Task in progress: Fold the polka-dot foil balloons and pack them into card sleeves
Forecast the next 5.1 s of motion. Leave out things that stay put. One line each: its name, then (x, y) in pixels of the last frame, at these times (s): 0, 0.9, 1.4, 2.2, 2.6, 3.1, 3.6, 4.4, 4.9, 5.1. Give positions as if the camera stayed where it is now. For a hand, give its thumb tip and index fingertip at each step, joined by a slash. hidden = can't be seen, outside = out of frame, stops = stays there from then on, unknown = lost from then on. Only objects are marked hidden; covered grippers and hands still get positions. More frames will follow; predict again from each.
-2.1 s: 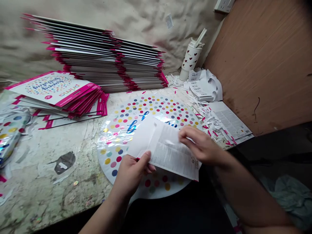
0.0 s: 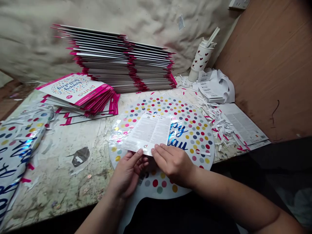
pink and white card sleeve: (149, 134) (171, 134) (62, 92) (74, 86) stops
polka-dot foil balloon: (173, 135) (173, 135) (173, 135) (162, 137) (166, 135) (163, 135) (164, 137) (165, 134) (163, 130) (163, 129)
left hand: (145, 150)/(143, 150) (144, 150)/(144, 126) (51, 103)/(58, 96) (168, 193)/(174, 192) (175, 169)/(167, 171) (173, 169)/(167, 166) (146, 180)/(157, 165) (138, 163)/(138, 166) (136, 160)/(142, 150) (127, 171)/(134, 158)
right hand: (158, 159)/(152, 153) (184, 138)/(179, 122) (175, 124)/(173, 113) (226, 167)/(218, 165) (174, 170)/(173, 170) (173, 173)/(174, 172) (175, 158)/(177, 164) (183, 176)/(176, 163) (167, 147)/(172, 152) (171, 140)/(174, 142)

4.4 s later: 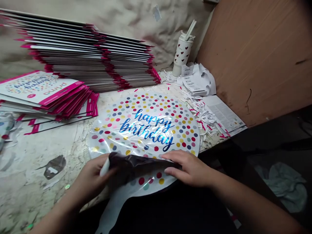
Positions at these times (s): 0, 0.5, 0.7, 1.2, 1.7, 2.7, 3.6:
polka-dot foil balloon: (145, 131) (137, 129) (140, 128) (137, 129) (140, 139) (139, 120) (143, 116)
left hand: (120, 165)/(121, 168) (117, 163)/(123, 151) (107, 176)/(111, 161) (111, 186)/(122, 185) (96, 166)/(113, 150) (133, 160)/(144, 144) (148, 148)/(146, 131)
right hand: (167, 171)/(160, 159) (148, 144)/(155, 149) (153, 137)/(157, 138) (157, 130)/(161, 133) (170, 179)/(151, 165) (178, 111)/(182, 112) (174, 188)/(158, 166)

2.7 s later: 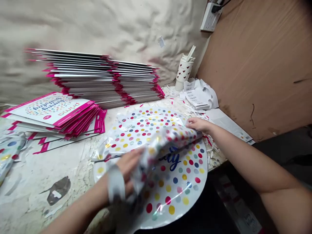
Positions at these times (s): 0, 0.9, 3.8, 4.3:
left hand: (142, 183)/(154, 164) (155, 167)/(154, 147) unknown
right hand: (184, 127)/(188, 126) (186, 216)/(167, 188) (132, 170)/(120, 159) (129, 175)/(116, 160)

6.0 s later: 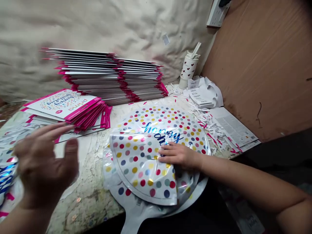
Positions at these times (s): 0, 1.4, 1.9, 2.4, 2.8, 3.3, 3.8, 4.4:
polka-dot foil balloon: (145, 162) (143, 166) (149, 138) (137, 159) (142, 165) (144, 162) (139, 149) (138, 152)
left hand: (87, 142)/(85, 127) (100, 161)/(104, 154) (141, 158)/(146, 150) (105, 144)/(106, 140) (158, 153)/(163, 139) (156, 152)/(158, 137) (136, 173)/(138, 152) (149, 181)/(149, 159)
right hand: (168, 160)/(159, 159) (171, 186)/(170, 185) (180, 117)/(178, 116) (168, 171)/(159, 170) (178, 160)/(172, 144) (173, 167)/(167, 169) (161, 135)/(165, 143) (163, 158)/(155, 143)

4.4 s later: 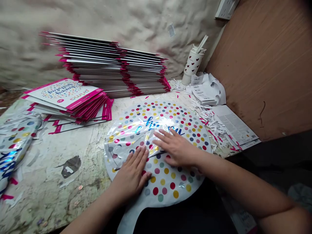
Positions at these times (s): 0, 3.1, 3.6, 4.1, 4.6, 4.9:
polka-dot foil balloon: (139, 144) (166, 150) (183, 127) (180, 135) (178, 138) hidden
pink and white card sleeve: (234, 125) (234, 125) (192, 151) (155, 174) (157, 171) (155, 161)
left hand: (149, 172)/(150, 152) (157, 152)/(160, 138) unknown
right hand: (163, 151)/(156, 136) (180, 150)/(171, 142) (188, 128)/(187, 127) (183, 136)/(182, 136) (171, 135)/(169, 131) (172, 130)/(171, 121)

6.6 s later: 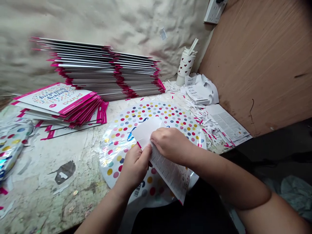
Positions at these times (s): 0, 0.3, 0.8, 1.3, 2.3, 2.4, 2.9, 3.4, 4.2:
pink and white card sleeve: (166, 162) (166, 158) (153, 133) (146, 142) (139, 137) (140, 137) (147, 144) (124, 141) (37, 94)
left hand: (151, 145)/(150, 159) (152, 144)/(152, 157) (148, 152)/(138, 141) (142, 174)/(150, 168) (135, 153)/(134, 155) (134, 153)/(134, 153) (133, 152)/(134, 158) (105, 158)/(99, 136) (155, 191)/(160, 176)
right hand: (155, 142)/(155, 144) (168, 135)/(168, 136) (162, 150)/(151, 135) (164, 166)/(158, 164) (148, 161)/(143, 154) (148, 161)/(144, 156) (157, 161)/(157, 166) (151, 136)/(145, 127) (190, 188)/(175, 176)

